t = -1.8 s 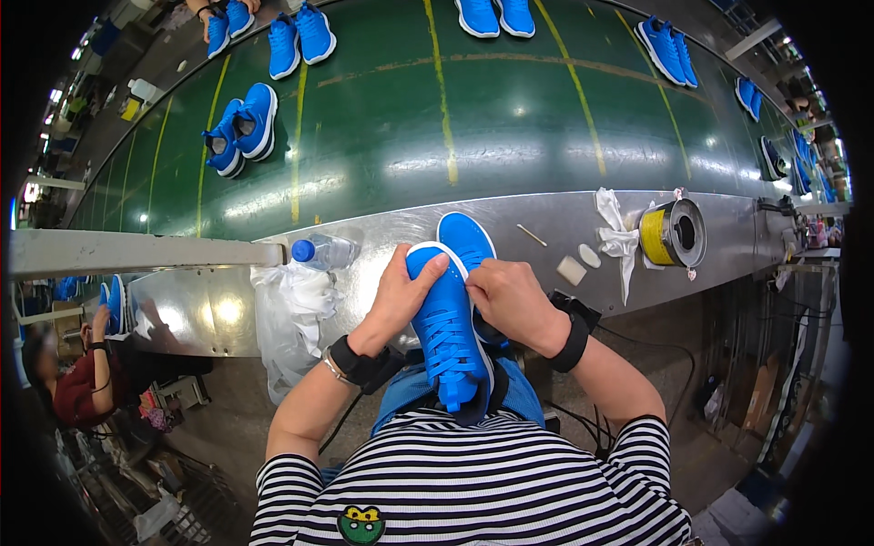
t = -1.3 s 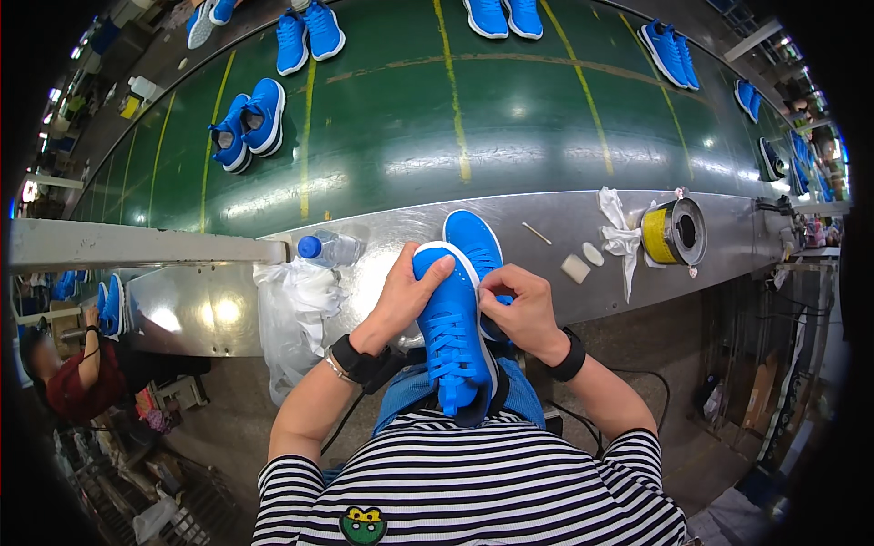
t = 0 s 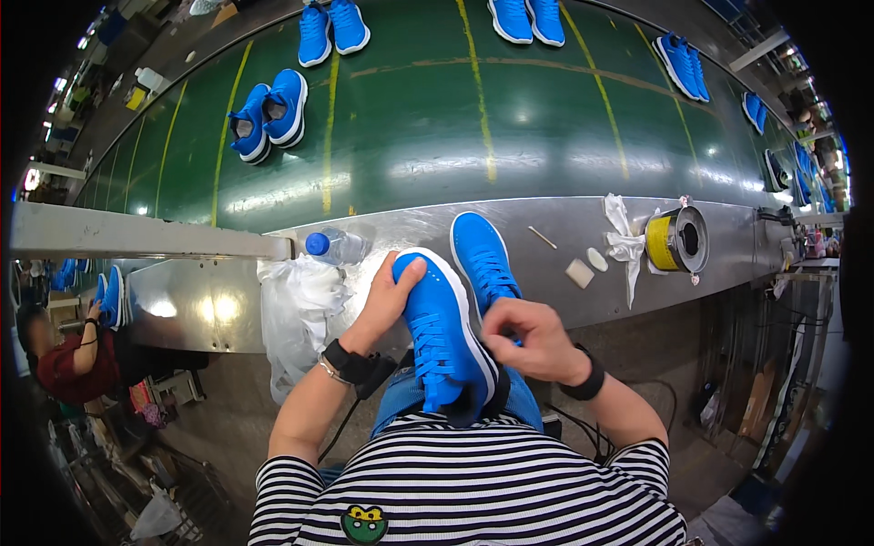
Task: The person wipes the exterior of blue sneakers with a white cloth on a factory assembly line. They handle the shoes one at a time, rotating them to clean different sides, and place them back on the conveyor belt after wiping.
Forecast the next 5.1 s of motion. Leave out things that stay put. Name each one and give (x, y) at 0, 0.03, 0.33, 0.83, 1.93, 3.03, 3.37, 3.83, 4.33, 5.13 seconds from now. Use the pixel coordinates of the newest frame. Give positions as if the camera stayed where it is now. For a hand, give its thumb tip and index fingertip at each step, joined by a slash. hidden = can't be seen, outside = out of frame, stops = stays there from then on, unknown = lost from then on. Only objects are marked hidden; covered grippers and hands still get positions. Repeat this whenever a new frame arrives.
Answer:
blue sneaker with white sole: (442, 334) (441, 335) (432, 334) (435, 277) (558, 165) (624, 106) stops
blue sneaker with white sole: (486, 269) (486, 269) (486, 269) (476, 270) (606, 161) (653, 120) stops
blue sneaker with white sole: (250, 124) (250, 124) (250, 124) (250, 124) (250, 124) (322, 93) (426, 138) (451, 237) (437, 250) (444, 278)
blue sneaker with white sole: (285, 108) (285, 108) (285, 108) (285, 108) (285, 108) (365, 83) (486, 152) (503, 242) (492, 249) (518, 261)
left hand: (420, 260)/(420, 260) (414, 260)/(417, 260) (393, 260)/(405, 260) (419, 213)/(410, 224) (421, 253)/(426, 229) (356, 126)/(334, 121) (439, 271)/(420, 243) (478, 340)/(473, 315) (429, 295)/(426, 279) (417, 292)/(410, 268)
right hand: (493, 336)/(492, 335) (501, 338)/(500, 337) (547, 347)/(551, 344) (491, 367)/(480, 324) (577, 249)/(587, 228) (559, 255)/(555, 242) (541, 282)/(545, 264) (580, 248)/(585, 241) (487, 292)/(501, 260) (518, 300)/(529, 260)

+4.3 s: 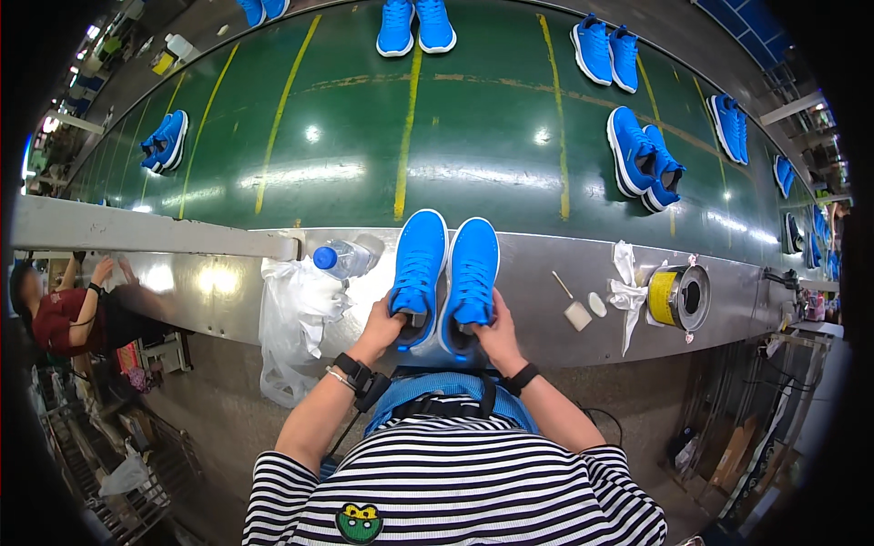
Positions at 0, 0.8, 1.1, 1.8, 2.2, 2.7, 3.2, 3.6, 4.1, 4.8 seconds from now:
blue sneaker with white sole: (417, 277) (419, 307) (404, 326) (396, 313) (400, 296) (401, 288) (388, 283) (397, 283) (403, 283) (393, 285)
blue sneaker with white sole: (470, 284) (489, 305) (491, 315) (481, 312) (482, 294) (475, 286) (461, 285) (459, 281) (456, 286) (464, 295)
white wiping cloth: (628, 300) (628, 300) (628, 300) (628, 300) (628, 300) (628, 300) (628, 300) (628, 300) (628, 300) (606, 308)
left hand: (408, 315)/(409, 298) (396, 312)/(393, 286) (379, 323)/(374, 289) (383, 339)/(390, 314) (388, 331)/(396, 315) (392, 322)/(402, 312) (375, 320)/(359, 281) (388, 335)/(361, 288) (395, 335)/(376, 282) (460, 306)/(427, 272)
right hand: (466, 320)/(486, 289) (493, 334)/(511, 296) (497, 338)/(518, 301) (501, 334)/(508, 298) (499, 323)/(495, 302) (493, 317)/(487, 302) (483, 335)/(500, 282) (469, 334)/(498, 283) (448, 344)/(472, 295) (630, 301)/(630, 293)

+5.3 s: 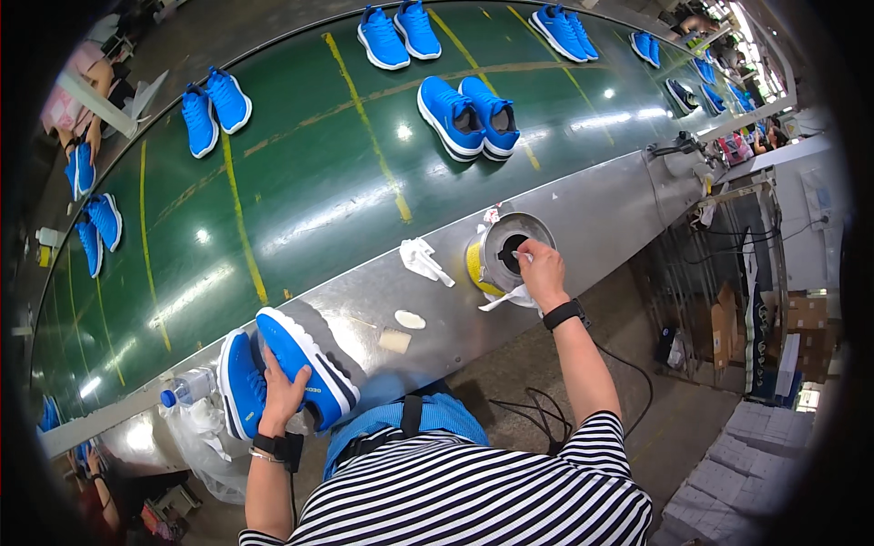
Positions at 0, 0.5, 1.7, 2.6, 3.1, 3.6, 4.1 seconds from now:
white wiping cloth: (509, 295) (387, 342) (273, 304) (294, 340) (287, 327) (316, 358) (281, 327)
left hand: (309, 371)/(267, 346) (322, 368)/(270, 334) (337, 365)/(285, 330) (330, 364)/(279, 330) (314, 352)/(280, 328) stops
right hand: (523, 254)/(524, 251) (400, 320)/(394, 312) (299, 302)/(301, 300) (322, 339)/(324, 338) (315, 325)/(318, 321) (336, 356)/(339, 354) (311, 317)/(313, 313)

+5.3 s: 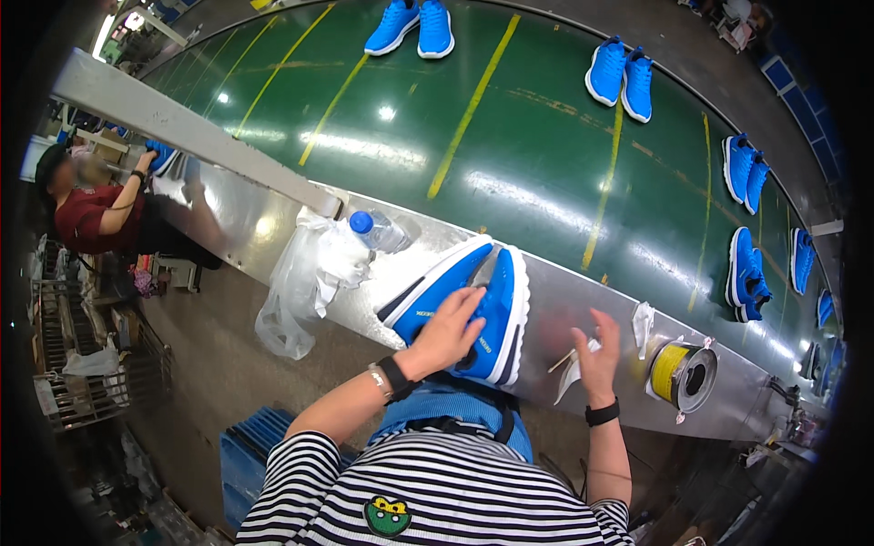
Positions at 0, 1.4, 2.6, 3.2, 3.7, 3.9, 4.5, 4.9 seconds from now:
blue sneaker with white sole: (434, 291) (479, 263) (463, 294) (462, 294) (456, 286) stops
blue sneaker with white sole: (496, 315) (537, 278) (535, 320) (531, 319) (536, 321) (534, 324) stops
left hand: (479, 321)/(480, 289) (458, 252)/(486, 260) (437, 322)/(450, 309) (436, 321)/(449, 307) (432, 310)/(441, 272) (430, 312)/(433, 266) (415, 295)/(422, 261) (415, 300)/(425, 262)
right hand: (575, 332)/(593, 310) (569, 285)/(540, 271) (528, 354)/(533, 334) (531, 350)/(532, 332) (537, 353)/(555, 320) (529, 359)/(561, 322) (534, 359)/(569, 333) (535, 366)/(563, 337)

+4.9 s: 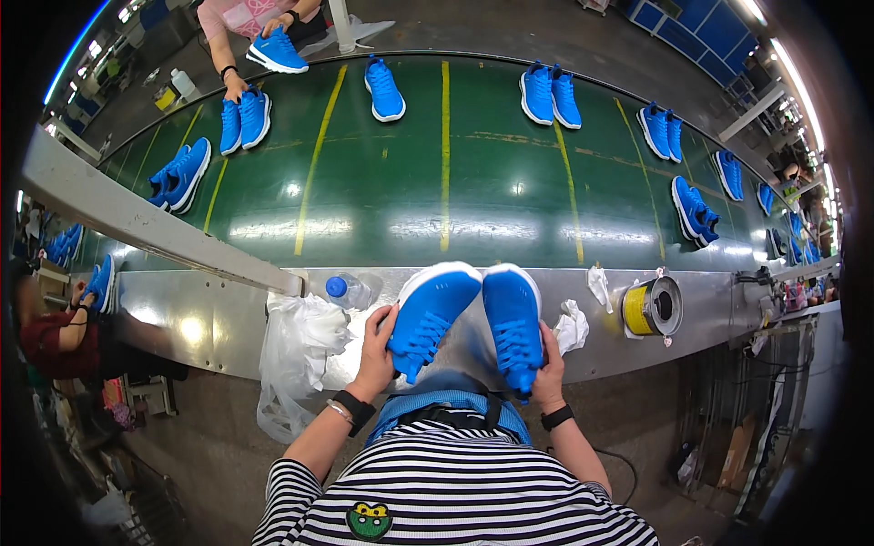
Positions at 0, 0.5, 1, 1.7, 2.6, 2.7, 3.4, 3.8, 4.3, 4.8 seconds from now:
blue sneaker with white sole: (429, 317) (428, 315) (428, 312) (503, 192) hidden hidden (568, 194) stops
blue sneaker with white sole: (513, 326) (508, 340) (514, 323) (545, 196) hidden hidden (602, 197) stops
blue sneaker with white sole: (169, 177) (169, 177) (169, 177) (169, 177) (169, 177) (169, 177) (182, 173) (160, 227) (180, 397) (461, 315)
blue sneaker with white sole: (190, 175) (190, 175) (190, 175) (190, 175) (190, 175) (190, 175) (210, 169) (185, 213) (209, 408) (509, 331)
right hand: (524, 355)/(537, 322) (532, 329)/(488, 329) (541, 320)/(497, 319) (556, 214)/(560, 203) (258, 219)/(279, 152) (197, 239)/(231, 137) (216, 209)/(211, 215) (180, 237)/(192, 172) outside (756, 460)/(762, 435)

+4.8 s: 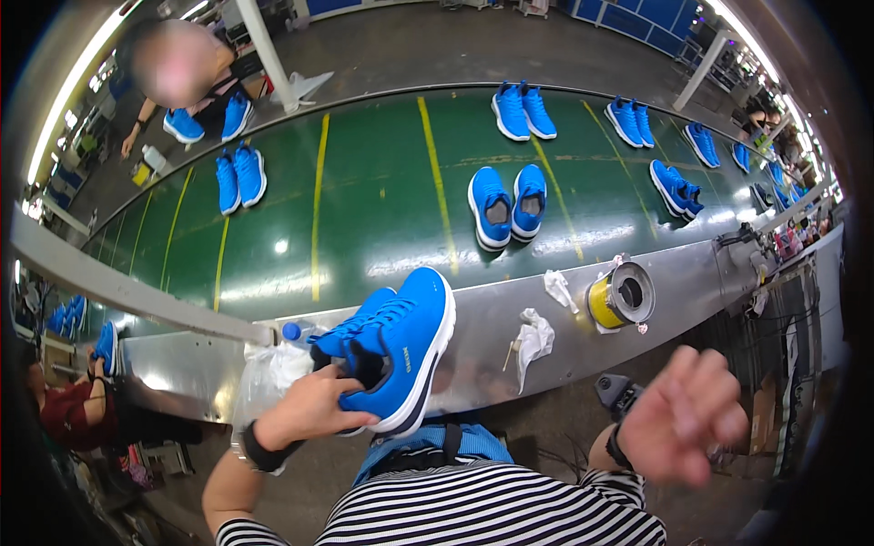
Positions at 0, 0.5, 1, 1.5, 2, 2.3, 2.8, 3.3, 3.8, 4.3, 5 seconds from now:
blue sneaker with white sole: (352, 341) (390, 315) (385, 328) (383, 332) (380, 331) (381, 333) (375, 338) (374, 345) (386, 343) (377, 358) (362, 356)
blue sneaker with white sole: (403, 351) (440, 318) (443, 323) (451, 323) (454, 322) (464, 325) (466, 326) (473, 326) (486, 340) (481, 351) (466, 338)
left hand: (374, 424)/(359, 391) (403, 385)/(395, 361) (380, 365)/(378, 343) (379, 370)/(383, 353) (374, 358)/(381, 347) (369, 360)/(376, 351) (363, 374)/(367, 355) (348, 390)/(354, 356) (355, 389)/(359, 333) (347, 394)/(343, 344) (341, 397)/(327, 350)
right hand: (699, 470)/(704, 435) (444, 376)/(465, 345) (458, 357)/(457, 334) (470, 354)/(465, 342) (478, 342)/(472, 334) (486, 344)/(479, 335) (485, 352)/(479, 326) (503, 390)/(494, 319) (506, 382)/(516, 321) (508, 376)/(516, 322) (500, 367)/(509, 316)

